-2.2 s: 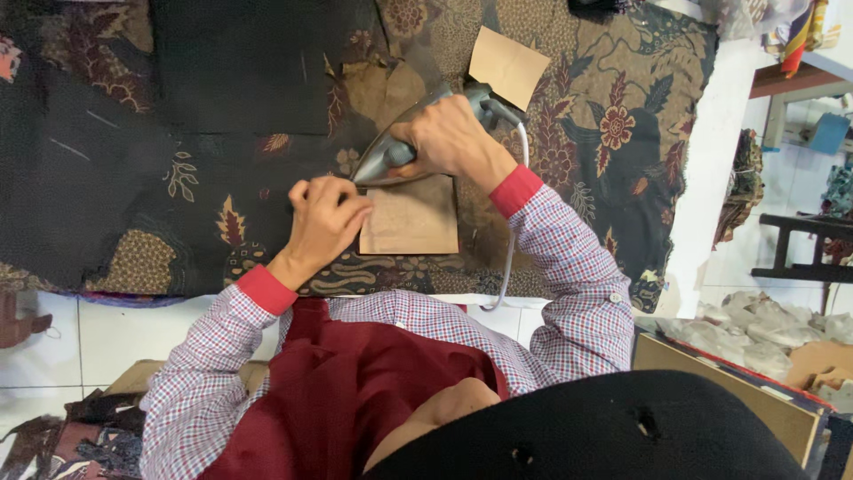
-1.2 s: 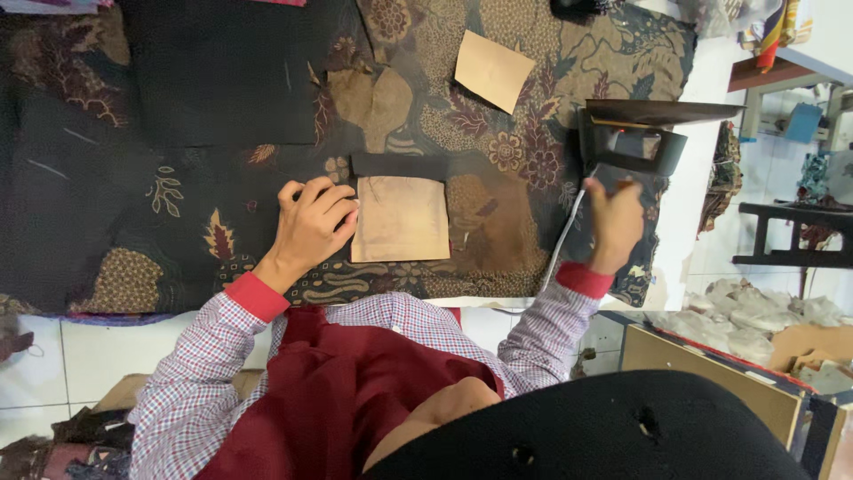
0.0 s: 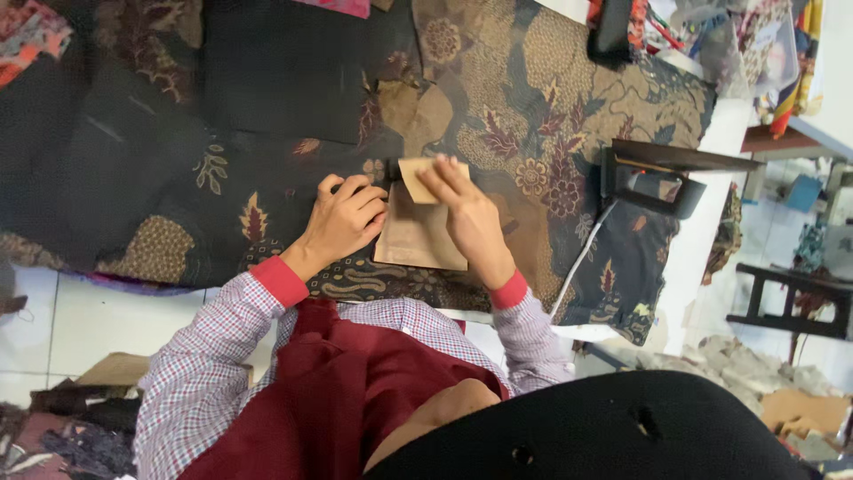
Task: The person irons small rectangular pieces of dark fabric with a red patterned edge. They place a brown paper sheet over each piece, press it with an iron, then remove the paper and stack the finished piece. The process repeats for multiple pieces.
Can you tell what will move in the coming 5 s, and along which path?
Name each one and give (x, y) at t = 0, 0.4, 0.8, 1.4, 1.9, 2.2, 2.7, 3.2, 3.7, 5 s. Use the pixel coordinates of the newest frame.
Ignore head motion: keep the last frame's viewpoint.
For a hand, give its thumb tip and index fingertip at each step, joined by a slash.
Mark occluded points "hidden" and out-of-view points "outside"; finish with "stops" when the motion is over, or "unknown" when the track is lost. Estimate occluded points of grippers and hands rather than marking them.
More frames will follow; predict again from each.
large brown paper sheet: (416, 233) (416, 233) (416, 233) (441, 234) (577, 185) stops
small brown paper sheet: (433, 180) (418, 192) (517, 207) (528, 206) hidden hidden hidden hidden hidden hidden
small dark fabric piece with red edge: (393, 171) (393, 171) (393, 171) (393, 171) (393, 171) (482, 210) (517, 203) (492, 63) (516, 67) (516, 67)
left hand: (383, 214)/(381, 209) (383, 214)/(379, 197) (379, 212)/(394, 179) (367, 206)/(384, 181) (371, 248)/(375, 239) (373, 247)/(387, 241) (423, 174)/(423, 167) (443, 2)/(432, 10) outside outside
right hand: (453, 200)/(424, 170) (422, 217)/(403, 184) (489, 239)/(503, 206) (497, 266)/(485, 255) (492, 254)/(497, 243) (461, 268)/(468, 248) (511, 226)/(504, 213) (526, 33)/(538, 13) (560, 184)/(566, 169) (634, 189)/(652, 191)

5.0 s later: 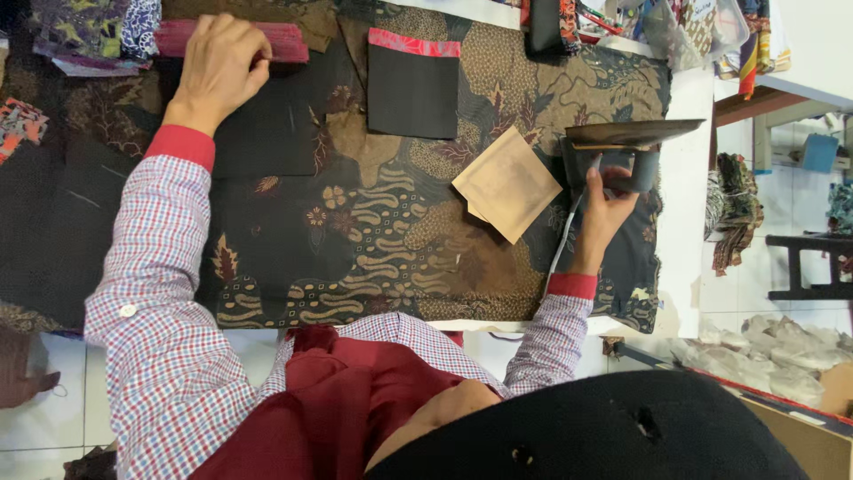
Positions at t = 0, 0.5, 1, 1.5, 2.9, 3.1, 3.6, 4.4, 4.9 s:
gray electric iron: (618, 155) (623, 159) (625, 230) (595, 249) (598, 245) (651, 185) (630, 182) stops
large brown paper sheet: (508, 183) (508, 183) (508, 183) (508, 183) (508, 183) (508, 183) (508, 183) (440, 172) (397, 210)
small dark fabric piece with red edge: hidden (280, 107) (267, 88) (316, 222) (384, 237) (386, 235) (388, 184) (382, 211) (396, 206)
large dark fabric piece with red edge: (253, 113) (239, 109) (227, 106) (246, 112) stops
left hand: (259, 59)/(256, 55) (274, 78)/(257, 79) (240, 33)/(233, 33) (351, 149)/(360, 137) (368, 200)/(377, 164) (368, 201)/(373, 165) (406, 169)/(413, 153) (389, 266)/(378, 257) (364, 260)/(368, 193)
right hand: (598, 171)/(617, 168) (638, 172)/(651, 166) (645, 236)/(658, 232) (605, 251)/(623, 260) (610, 230)/(610, 224) (666, 204)/(669, 197) (544, 238)/(576, 222) (489, 244)/(477, 221) (433, 271)/(421, 249)

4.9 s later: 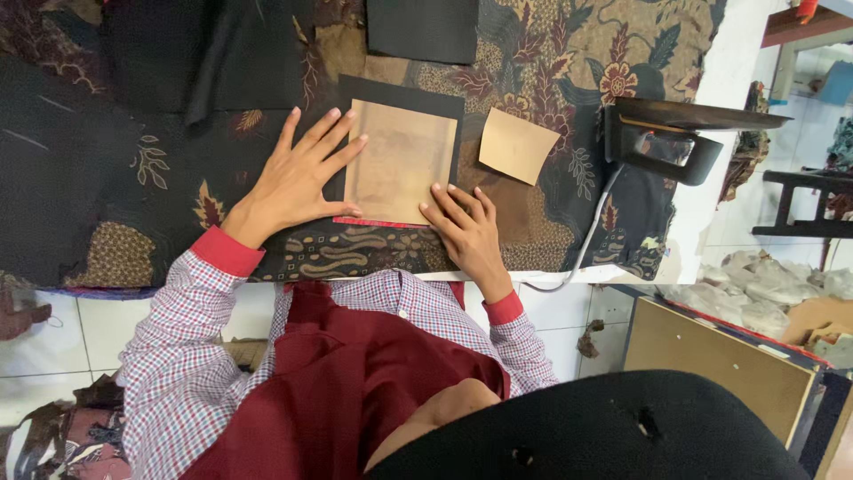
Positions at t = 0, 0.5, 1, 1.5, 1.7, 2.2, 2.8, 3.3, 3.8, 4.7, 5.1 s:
gray electric iron: (670, 137) (670, 137) (670, 137) (670, 137) (670, 137) (670, 137) (670, 137) (670, 137) (671, 126) (464, 233) (457, 198)
left hand: (360, 215)/(365, 137) (360, 216)/(362, 138) (358, 205)/(363, 143) (359, 206)/(363, 143) (361, 206)/(366, 144) (363, 208)/(367, 146) (414, 219)/(439, 183) (423, 211)/(461, 186) (411, 224)/(449, 188) (411, 227)/(435, 195) (396, 215)/(421, 182)
right hand: (436, 227)/(424, 203) (433, 208)/(435, 174) (432, 211)/(435, 174) (433, 211)/(436, 174) (435, 209)/(439, 172) (435, 211)/(439, 174) (447, 221)/(467, 207) (450, 224)/(458, 222) (659, 162)/(687, 159) (477, 227)/(500, 232) (473, 184)/(497, 192)

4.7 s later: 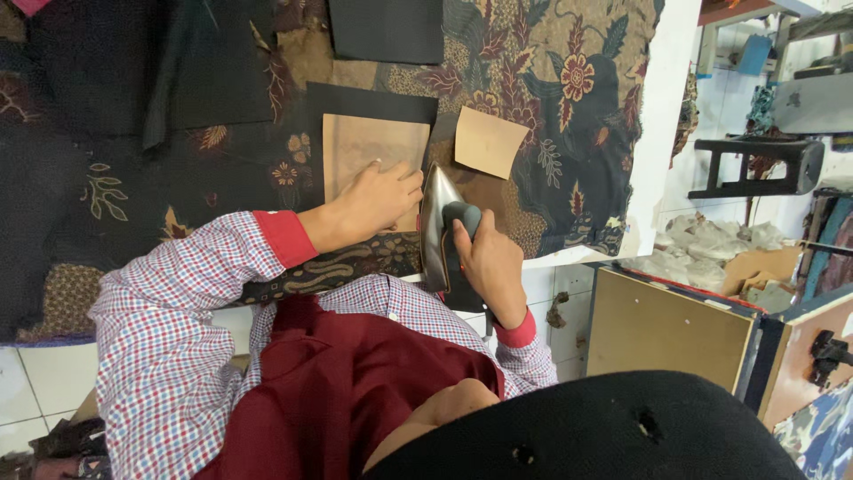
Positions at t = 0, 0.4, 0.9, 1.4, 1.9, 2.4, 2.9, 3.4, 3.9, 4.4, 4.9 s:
gray electric iron: (445, 229) (435, 195) (433, 178) (498, 244) (621, 121) stops
small brown paper sheet: (489, 141) (489, 141) (489, 141) (489, 141) (489, 141) (471, 160) (416, 130) (492, 75) (513, 94) stops
left hand: (389, 227)/(411, 193) (373, 217)/(395, 181) (372, 199)/(406, 153) (384, 186)/(412, 151) (380, 188)/(412, 155) (381, 192)/(417, 153) (370, 217)/(390, 124) (339, 213)/(345, 127) (312, 196)/(321, 142) (311, 223)/(304, 193) (324, 224)/(327, 179)
right hand: (457, 222)/(479, 224) (449, 179)/(473, 185) (437, 155)/(464, 161) (512, 230)/(530, 223) (606, 151)/(625, 139) (487, 189)/(464, 154) (438, 155)/(406, 123) (500, 118)/(490, 77) (353, 213)/(343, 167) stops

